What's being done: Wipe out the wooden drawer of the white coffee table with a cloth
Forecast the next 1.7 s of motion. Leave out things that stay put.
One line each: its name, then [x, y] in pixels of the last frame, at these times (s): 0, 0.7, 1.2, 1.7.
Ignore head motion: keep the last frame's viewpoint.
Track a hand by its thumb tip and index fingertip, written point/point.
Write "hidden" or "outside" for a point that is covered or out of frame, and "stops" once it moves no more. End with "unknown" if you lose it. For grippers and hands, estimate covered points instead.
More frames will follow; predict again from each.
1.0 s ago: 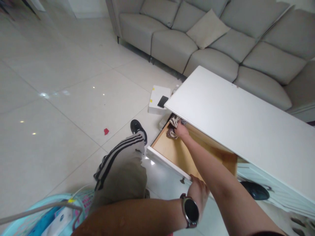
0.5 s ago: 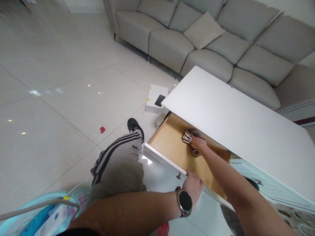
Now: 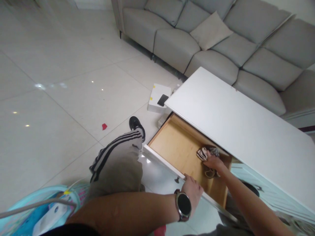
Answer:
patterned cleaning cloth: [208, 157] [180, 134] [165, 128] [160, 138]
right hand: [205, 161]/[207, 152] [179, 130]/[180, 126] [166, 131]/[165, 124] [162, 145]/[158, 133]

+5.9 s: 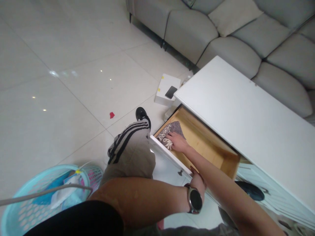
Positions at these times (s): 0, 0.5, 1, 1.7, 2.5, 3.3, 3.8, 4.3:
patterned cleaning cloth: [170, 134] [176, 138] [210, 149] [180, 131] [214, 153] [181, 122] [185, 136] [207, 160]
left hand: [198, 186]/[208, 182] [200, 186]/[205, 183] [203, 186]/[206, 182] [201, 186]/[199, 183] [202, 185]/[202, 182] unknown
right hand: [172, 144]/[166, 139] [179, 148]/[176, 146] [209, 153]/[207, 148] [175, 140]/[175, 127] [213, 159]/[212, 149] [176, 126]/[178, 119] [183, 144]/[181, 132] [205, 168]/[205, 155]

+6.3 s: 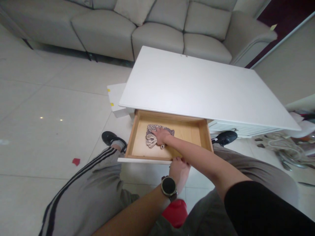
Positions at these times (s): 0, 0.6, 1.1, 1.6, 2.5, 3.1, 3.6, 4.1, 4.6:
patterned cleaning cloth: [157, 135] [189, 135] [188, 128] [170, 127] [147, 138] [146, 141] [159, 145] [177, 136] [162, 140]
left hand: [185, 166]/[186, 165] [185, 164]/[186, 164] [185, 163]/[185, 162] [182, 163]/[182, 162] [180, 165]/[180, 162] [180, 163]/[183, 157] [182, 164]/[182, 162] stops
right hand: [157, 144]/[152, 132] [191, 142]/[187, 131] [187, 133]/[185, 126] [170, 133]/[167, 124] [146, 145]/[140, 140] [145, 146]/[137, 143] [160, 154]/[152, 153] [176, 143]/[171, 134] [160, 148]/[156, 139]

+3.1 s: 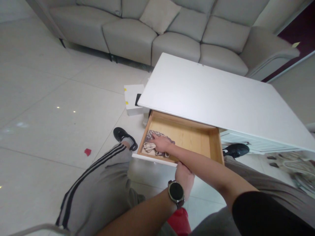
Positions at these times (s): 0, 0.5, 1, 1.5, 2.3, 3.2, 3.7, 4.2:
patterned cleaning cloth: [157, 142] [169, 148] [187, 141] [171, 143] [201, 151] [169, 133] [171, 134] [201, 143]
right hand: [155, 147]/[148, 142] [169, 157]/[161, 154] [185, 148]/[180, 138] [169, 151]/[165, 141] [196, 155]/[198, 145] [162, 136]/[164, 128] [166, 137]/[167, 129] [196, 145]/[198, 135]

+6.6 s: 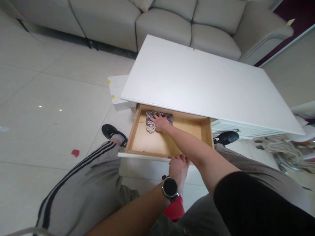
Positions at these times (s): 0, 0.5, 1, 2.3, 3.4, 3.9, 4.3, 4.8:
patterned cleaning cloth: [157, 121] [192, 126] [191, 136] [158, 133] [206, 130] [208, 129] [205, 144] [209, 148]
right hand: [156, 128]/[151, 120] [191, 134]/[186, 126] [191, 145]/[186, 136] [159, 141]/[153, 136] [201, 138]/[199, 137] [207, 135]/[203, 135] [201, 150]/[201, 150] [213, 155]/[205, 149]

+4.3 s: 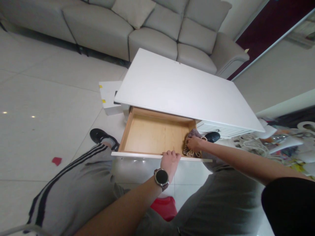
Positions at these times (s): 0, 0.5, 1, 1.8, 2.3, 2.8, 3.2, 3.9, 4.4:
patterned cleaning cloth: [192, 143] [196, 147] [192, 126] [170, 130] [142, 127] [164, 130] [179, 132] [178, 135] [177, 137]
right hand: [189, 149]/[190, 149] [200, 152]/[193, 148] [195, 133]/[190, 127] [169, 139]/[164, 129] [139, 135]/[134, 128] unknown

